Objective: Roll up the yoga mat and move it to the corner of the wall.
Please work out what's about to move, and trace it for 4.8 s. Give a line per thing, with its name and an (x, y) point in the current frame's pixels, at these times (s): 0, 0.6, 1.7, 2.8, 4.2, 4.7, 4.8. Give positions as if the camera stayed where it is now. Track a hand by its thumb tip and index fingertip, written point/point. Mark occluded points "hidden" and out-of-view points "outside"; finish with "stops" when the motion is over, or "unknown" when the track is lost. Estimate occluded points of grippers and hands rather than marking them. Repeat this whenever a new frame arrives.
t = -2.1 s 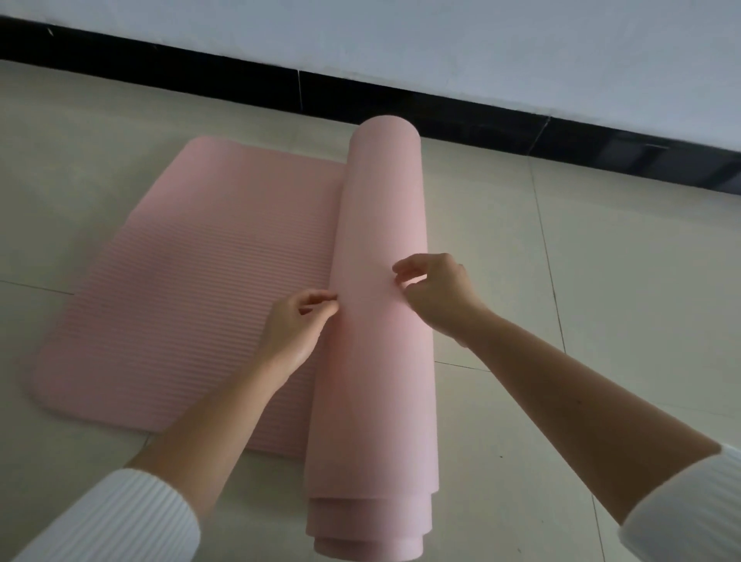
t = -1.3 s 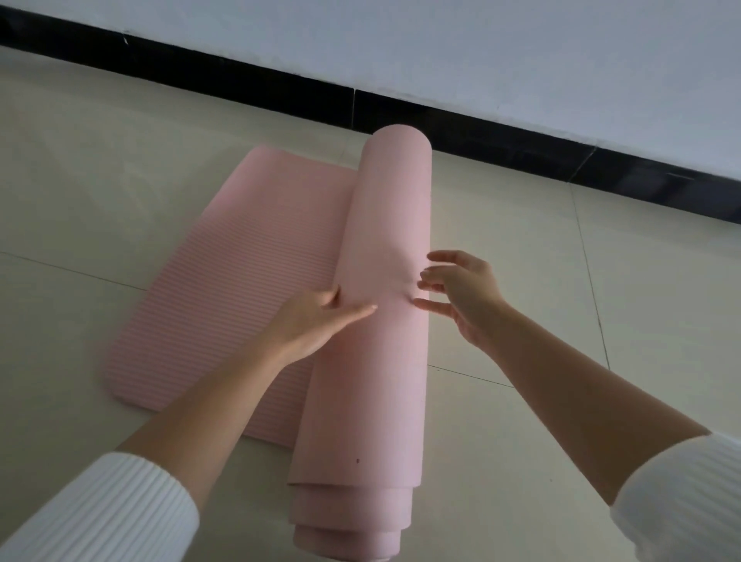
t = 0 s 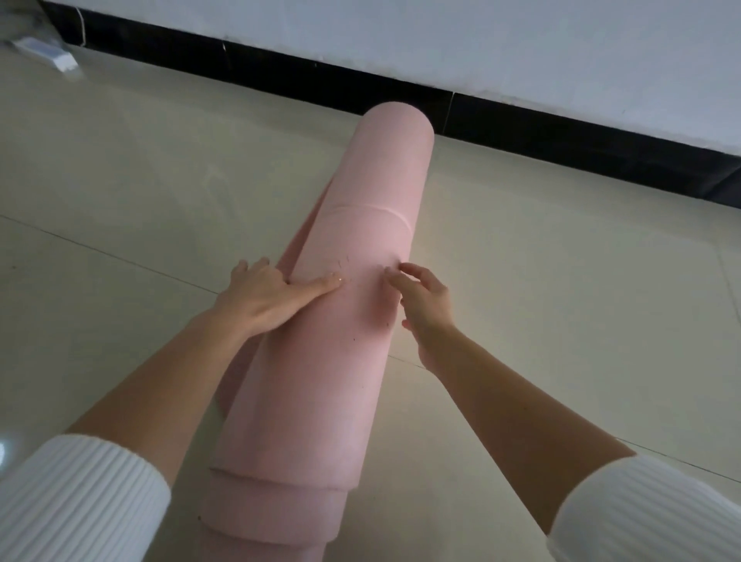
pink yoga mat: (336, 313) (303, 303) (501, 387) hidden hidden hidden hidden
left hand: (342, 277)/(295, 278) (280, 271)/(277, 297) (380, 289)/(380, 312) unknown
right hand: (387, 268)/(396, 263) (337, 271)/(353, 278) (490, 305)/(474, 267) unknown

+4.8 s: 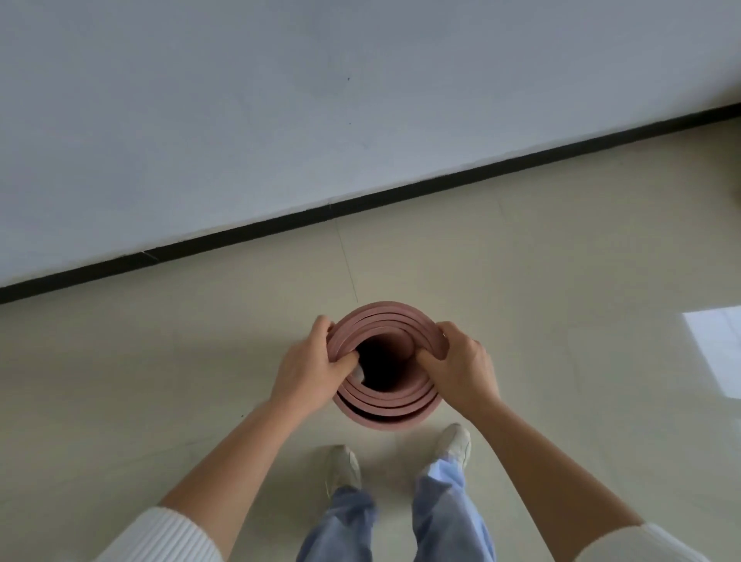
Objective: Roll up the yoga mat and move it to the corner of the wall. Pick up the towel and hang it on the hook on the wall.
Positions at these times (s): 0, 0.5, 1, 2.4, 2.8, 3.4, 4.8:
pink yoga mat: (386, 365) outside outside outside outside outside hidden
left hand: (356, 349)/(337, 338) outside/(723, 185) outside outside outside outside outside
right hand: (422, 349)/(428, 341) outside outside outside outside outside outside

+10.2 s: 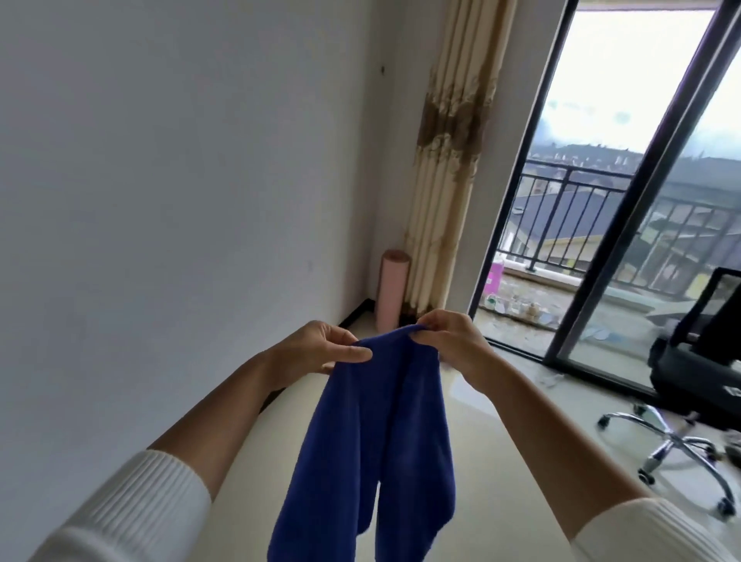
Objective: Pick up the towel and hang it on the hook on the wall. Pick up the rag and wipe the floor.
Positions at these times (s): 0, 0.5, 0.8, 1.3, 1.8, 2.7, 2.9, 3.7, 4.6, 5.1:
blue towel: (373, 446) (401, 286) (411, 228) (385, 183) (385, 156) (381, 113) (381, 117) (384, 122) hidden hidden
left hand: (369, 352)/(368, 361) (398, 230)/(396, 231) (396, 182)/(395, 185) (381, 145)/(382, 144) (376, 124)/(385, 122) (377, 75)/(377, 75) (377, 81)/(376, 80) (370, 102)/(370, 97) (333, 194)/(324, 188) (387, 280)/(377, 281)
right hand: (411, 336)/(413, 331) (429, 241)/(435, 235) (423, 192)/(428, 191) (403, 146)/(405, 145) (395, 122)/(396, 122) (392, 72)/(386, 68) (387, 78)/(382, 74) (382, 91)/(380, 87) (333, 192)/(320, 182) (359, 268)/(340, 265)

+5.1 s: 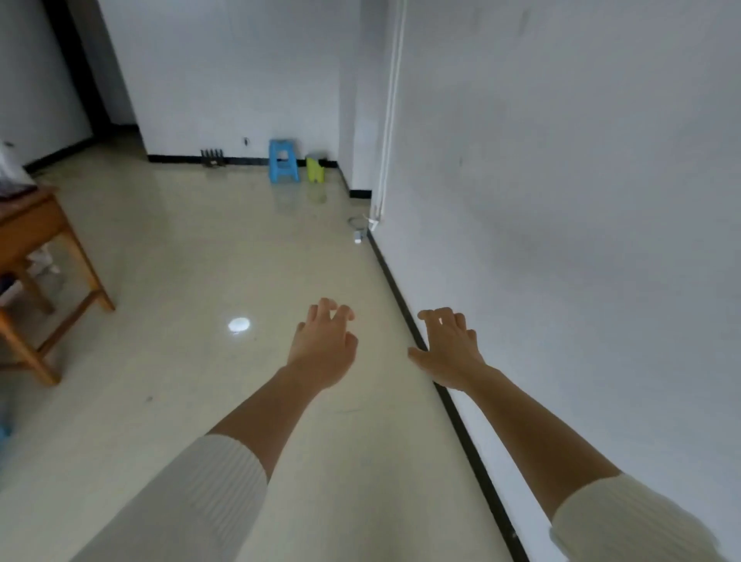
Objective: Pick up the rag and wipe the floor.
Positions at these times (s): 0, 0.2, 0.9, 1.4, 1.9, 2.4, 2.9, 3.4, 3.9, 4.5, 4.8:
left hand: (348, 330)/(351, 310) (271, 298)/(275, 283) (167, 184)/(166, 175) (162, 131)/(156, 123) (167, 92)/(160, 83) (174, 81)/(169, 74) (201, 77)/(198, 71) (220, 77)/(218, 74) (253, 83)/(252, 80) (275, 104)/(275, 104) (280, 120)/(280, 121)
right hand: (412, 347)/(421, 313) (325, 303)/(334, 273) (213, 188)/(218, 174) (187, 135)/(195, 127) (187, 96)/(194, 92) (197, 87)/(201, 82) (221, 83)/(224, 78) (232, 81)/(236, 78) (263, 87)/(267, 85) (283, 105)/(287, 105) (287, 121)/(290, 122)

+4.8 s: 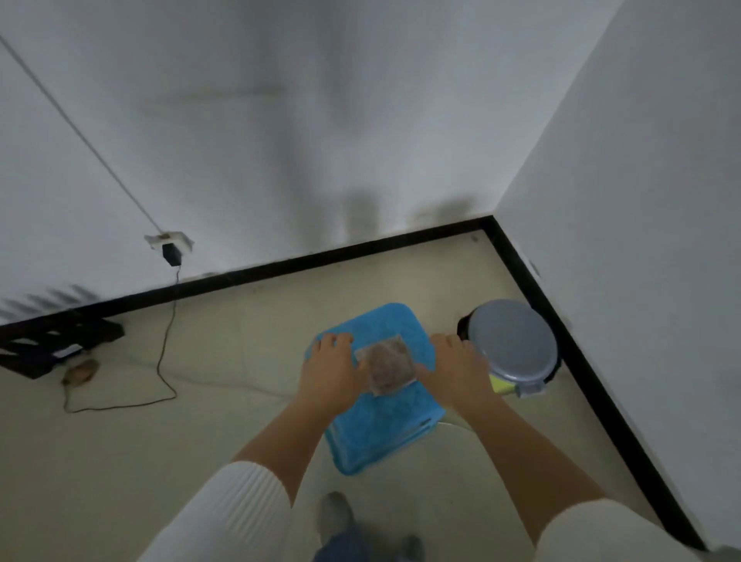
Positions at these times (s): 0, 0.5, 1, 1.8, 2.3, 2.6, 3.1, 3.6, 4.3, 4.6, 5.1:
brownish-gray rag: (387, 365) (387, 365) (383, 359) outside hidden hidden hidden hidden hidden hidden hidden
left hand: (363, 355)/(349, 334) (355, 374)/(340, 357) (353, 378)/(339, 350) outside unknown
right hand: (418, 356)/(431, 341) (394, 362)/(416, 349) (391, 361)/(394, 361) outside unknown

